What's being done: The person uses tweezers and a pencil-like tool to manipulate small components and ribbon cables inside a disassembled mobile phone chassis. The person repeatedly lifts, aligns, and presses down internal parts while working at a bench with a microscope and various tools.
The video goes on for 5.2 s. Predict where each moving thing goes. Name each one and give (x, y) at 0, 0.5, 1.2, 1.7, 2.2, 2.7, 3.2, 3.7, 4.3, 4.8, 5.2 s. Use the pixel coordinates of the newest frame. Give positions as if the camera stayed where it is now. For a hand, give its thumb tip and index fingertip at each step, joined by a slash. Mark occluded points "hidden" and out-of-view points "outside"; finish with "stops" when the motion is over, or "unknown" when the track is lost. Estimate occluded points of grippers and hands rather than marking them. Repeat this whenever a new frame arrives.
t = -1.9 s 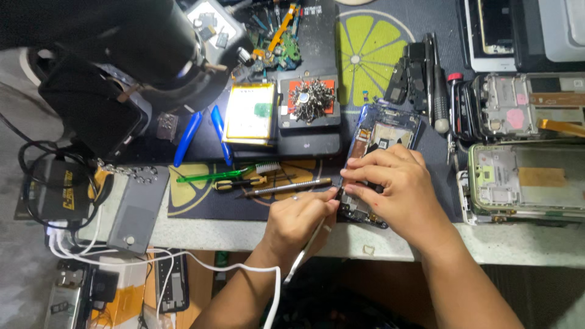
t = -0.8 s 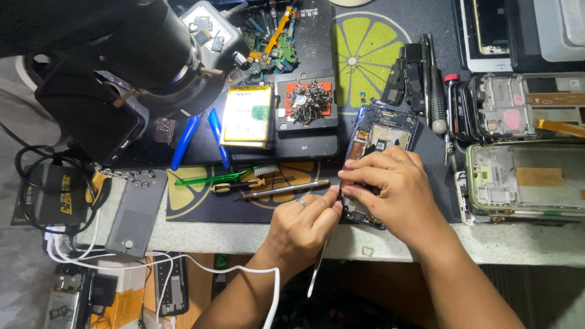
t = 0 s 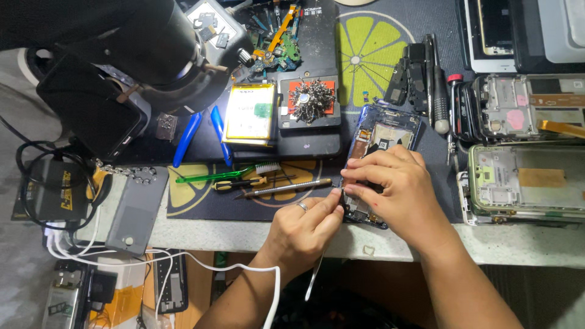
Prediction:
thin silver metal spudger: (323, 249) (313, 235) (311, 231) (325, 239) (313, 242) (320, 238) (325, 251) (329, 257) (327, 253) (314, 217) (328, 251)
blue disassembled phone chassis: (379, 165) (379, 165) (379, 165) (379, 165) (379, 165) (379, 165) (382, 172) (389, 180) stops
left hand: (336, 216)/(337, 208) (336, 204)/(332, 205) (336, 199)/(329, 203) (336, 206)/(337, 201) (333, 212)/(329, 212) (337, 205)/(330, 211) (335, 224)/(340, 213) (339, 234)/(339, 221) (336, 231)/(337, 219) (342, 202)/(335, 199) (338, 230)/(342, 216)
right hand: (348, 189)/(348, 174) (349, 189)/(348, 175) (348, 191)/(347, 175) (349, 191)/(347, 175) (348, 191)/(346, 173) (348, 191)/(347, 176) (352, 195)/(352, 180) (356, 203)/(360, 177) stops

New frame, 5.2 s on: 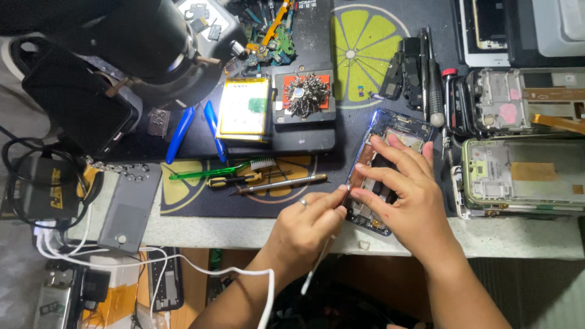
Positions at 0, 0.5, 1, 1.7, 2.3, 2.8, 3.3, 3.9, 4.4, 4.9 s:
thin silver metal spudger: (325, 245) (309, 223) (308, 224) (304, 224) (293, 222) (298, 229) (320, 243) (327, 244) (328, 248) (335, 243)
left hand: (335, 224)/(339, 210) (336, 198)/(327, 196) (333, 204)/(325, 196) (331, 203)/(324, 196) (322, 198)/(313, 196) (327, 203)/(318, 199) (338, 215)/(335, 211) (344, 214)/(337, 219) (344, 213)/(339, 214) (342, 209)/(338, 207)
right hand: (356, 196)/(359, 170) (354, 196)/(358, 169) (356, 189)/(348, 175) (355, 173)/(354, 164) (347, 183)/(335, 169) (348, 161)/(339, 150) (368, 146)/(367, 132) stops

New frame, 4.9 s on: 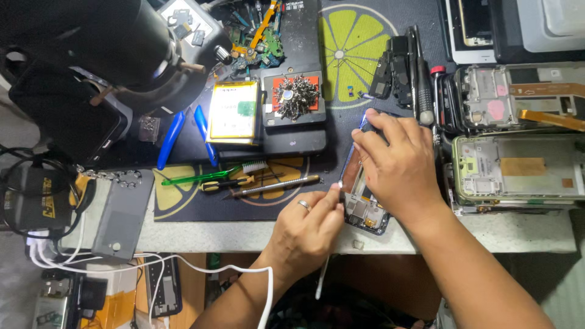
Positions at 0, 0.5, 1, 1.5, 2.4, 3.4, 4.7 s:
thin silver metal spudger: (329, 245) (324, 241) (316, 230) (320, 238) (326, 240) (327, 240) (317, 236)
left hand: (336, 210)/(332, 209) (335, 216)/(336, 203) (339, 197)/(334, 198) (338, 204)/(331, 212) (340, 211)/(334, 209) (342, 214)/(340, 206) (330, 219)/(330, 205)

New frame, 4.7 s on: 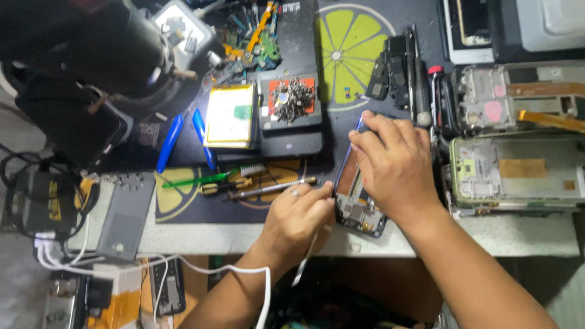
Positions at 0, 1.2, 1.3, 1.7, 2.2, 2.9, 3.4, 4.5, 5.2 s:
thin silver metal spudger: (314, 239) (310, 231) (316, 239) (310, 238) (309, 234) (328, 225) (327, 230) (306, 222) (314, 243)
blue disassembled phone chassis: (373, 174) (373, 175) (376, 174) (374, 175) (374, 175) (374, 175) (375, 176) (375, 177) (374, 187)
left hand: (327, 222)/(327, 208) (324, 200)/(321, 197) (332, 215)/(329, 212) (331, 206)/(327, 205) (331, 204)/(325, 202) (343, 191)/(337, 195) (340, 207)/(340, 195) (334, 189)/(328, 189) (333, 217)/(329, 213)
right hand: (355, 151)/(355, 137) (355, 150)/(356, 138) (355, 150)/(356, 138) (355, 149)/(356, 138) (355, 150)/(356, 138) (355, 151)/(355, 138) (356, 150)/(356, 138) (357, 152)/(356, 137) (354, 196)/(362, 163)

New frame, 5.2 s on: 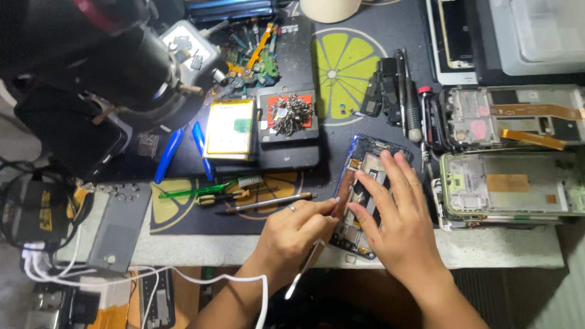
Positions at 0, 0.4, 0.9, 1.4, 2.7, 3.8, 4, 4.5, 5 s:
thin silver metal spudger: (314, 250) (321, 245) (316, 244) (312, 245) (327, 247) (276, 222) (273, 220) (271, 212) (271, 212)
pen-like metal knife with brass end: (267, 203) (267, 203) (267, 203) (267, 203) (267, 203) (267, 203) (267, 203) (273, 201) (280, 205)
left hand: (333, 226)/(329, 221) (335, 221)/(335, 212) (338, 213)/(333, 212) (336, 212)/(327, 212) (341, 221)/(342, 204) (245, 235)/(253, 221) (251, 230)/(252, 215) (249, 217)/(258, 199) (281, 209)/(280, 183)

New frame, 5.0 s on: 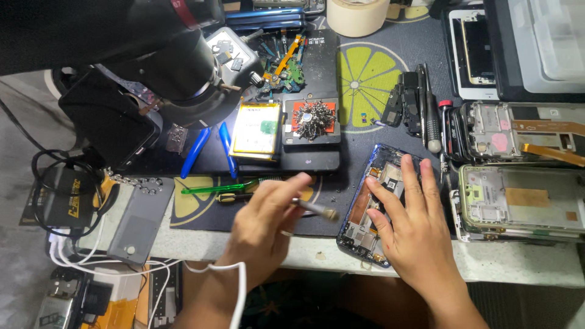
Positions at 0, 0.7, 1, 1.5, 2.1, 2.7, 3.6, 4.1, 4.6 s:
pen-like metal knife with brass end: (298, 203) (319, 261) (325, 268) (332, 267) (334, 268) (334, 257) (339, 254) (336, 264) (333, 262)
left hand: (298, 207)/(300, 181) (341, 232)/(331, 232) (342, 237)/(332, 240) (347, 236)/(338, 237) (345, 243)/(337, 243) (344, 241)/(341, 231) (347, 236)/(338, 235) (348, 240)/(344, 235) (349, 226)/(336, 236)

